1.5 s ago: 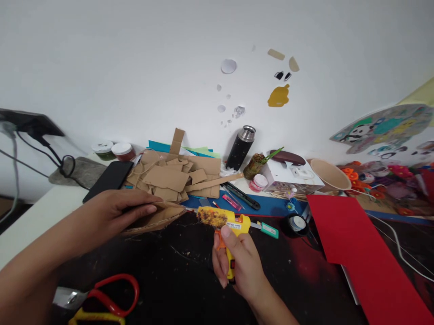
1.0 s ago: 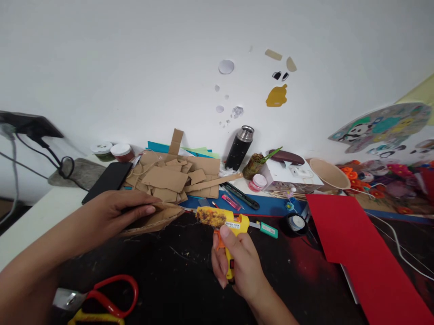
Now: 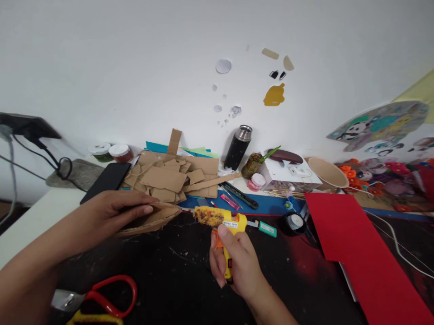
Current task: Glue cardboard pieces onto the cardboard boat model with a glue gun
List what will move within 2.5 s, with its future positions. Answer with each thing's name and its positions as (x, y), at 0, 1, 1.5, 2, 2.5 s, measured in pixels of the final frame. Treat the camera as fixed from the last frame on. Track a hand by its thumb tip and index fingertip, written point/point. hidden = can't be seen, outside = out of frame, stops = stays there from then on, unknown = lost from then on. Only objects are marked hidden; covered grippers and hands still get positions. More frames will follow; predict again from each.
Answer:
left hand: (150, 208)/(161, 207) (150, 207)/(160, 208) (148, 202)/(155, 201) (140, 205)/(153, 201) (129, 220)/(153, 204)

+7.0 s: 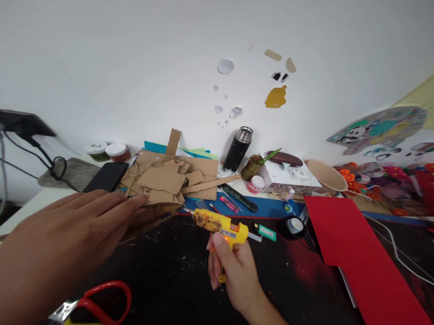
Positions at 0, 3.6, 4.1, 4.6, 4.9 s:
yellow hot glue gun: (222, 227) (225, 226) (224, 226) (192, 252) (185, 248)
cardboard boat model: (139, 223) hidden hidden hidden (131, 214)
right hand: (217, 230)/(206, 250) (218, 228)/(209, 251) (218, 228)/(208, 249) (183, 259)/(191, 260) (182, 259)/(189, 248)

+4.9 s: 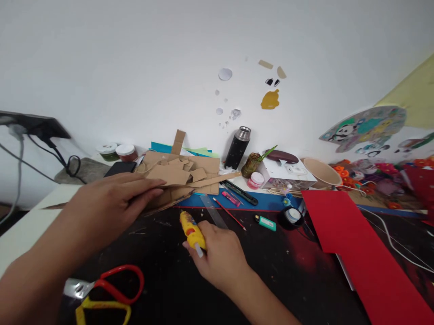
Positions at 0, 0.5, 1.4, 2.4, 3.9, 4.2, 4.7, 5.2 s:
yellow hot glue gun: (193, 233) (172, 253) (191, 257) stops
cardboard boat model: (146, 199) (156, 218) (170, 232) (173, 251) (178, 247) (182, 245) (188, 247) (195, 246)
left hand: (156, 187)/(162, 184) (178, 205)/(184, 201) (191, 217)/(198, 219) (204, 232)/(210, 239) (204, 226)/(211, 229) (201, 226)/(210, 227) (199, 227)/(211, 230) (205, 226)/(218, 228)
right hand: (189, 245)/(195, 236) (178, 255)/(179, 238) (213, 216)/(213, 211) (217, 218)/(216, 217) (220, 221)/(220, 222) (222, 224)/(222, 223) (225, 229)/(223, 225) (233, 226)/(226, 223)

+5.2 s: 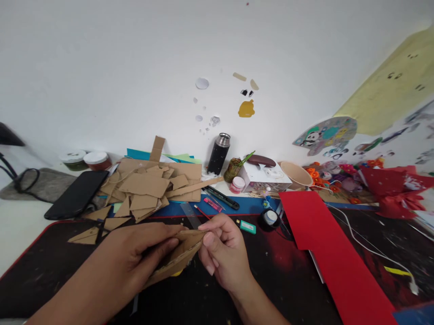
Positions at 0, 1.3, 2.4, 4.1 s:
cardboard boat model: (166, 262) (175, 263) (171, 258) (157, 246)
left hand: (178, 239)/(193, 239) (185, 242)/(194, 244) (195, 261)/(195, 254) (185, 237)/(177, 244)
right hand: (206, 236)/(201, 233) (212, 230)/(205, 233) (193, 235)/(191, 239) (197, 226)/(192, 225)

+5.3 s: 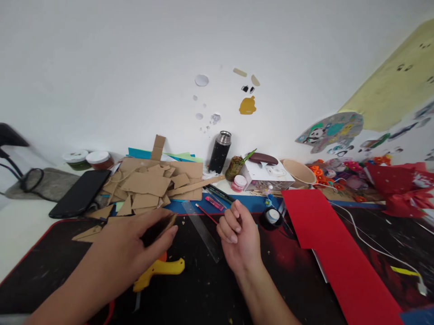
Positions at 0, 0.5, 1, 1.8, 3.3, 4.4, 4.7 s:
cardboard boat model: (151, 235) (142, 228) (121, 255) (119, 253) (99, 256) (104, 264) (106, 263)
left hand: (179, 226)/(173, 228) (171, 219)/(166, 217) (175, 226)/(177, 217) (177, 227)/(180, 218) (170, 221)/(171, 215) (177, 234)/(182, 223) (177, 235)/(184, 222)
right hand: (236, 198)/(236, 216) (212, 210)/(208, 234) (189, 227)/(184, 227) (192, 221)/(187, 223) (205, 213)/(208, 229) (191, 219)/(192, 234) (192, 218)/(194, 233)

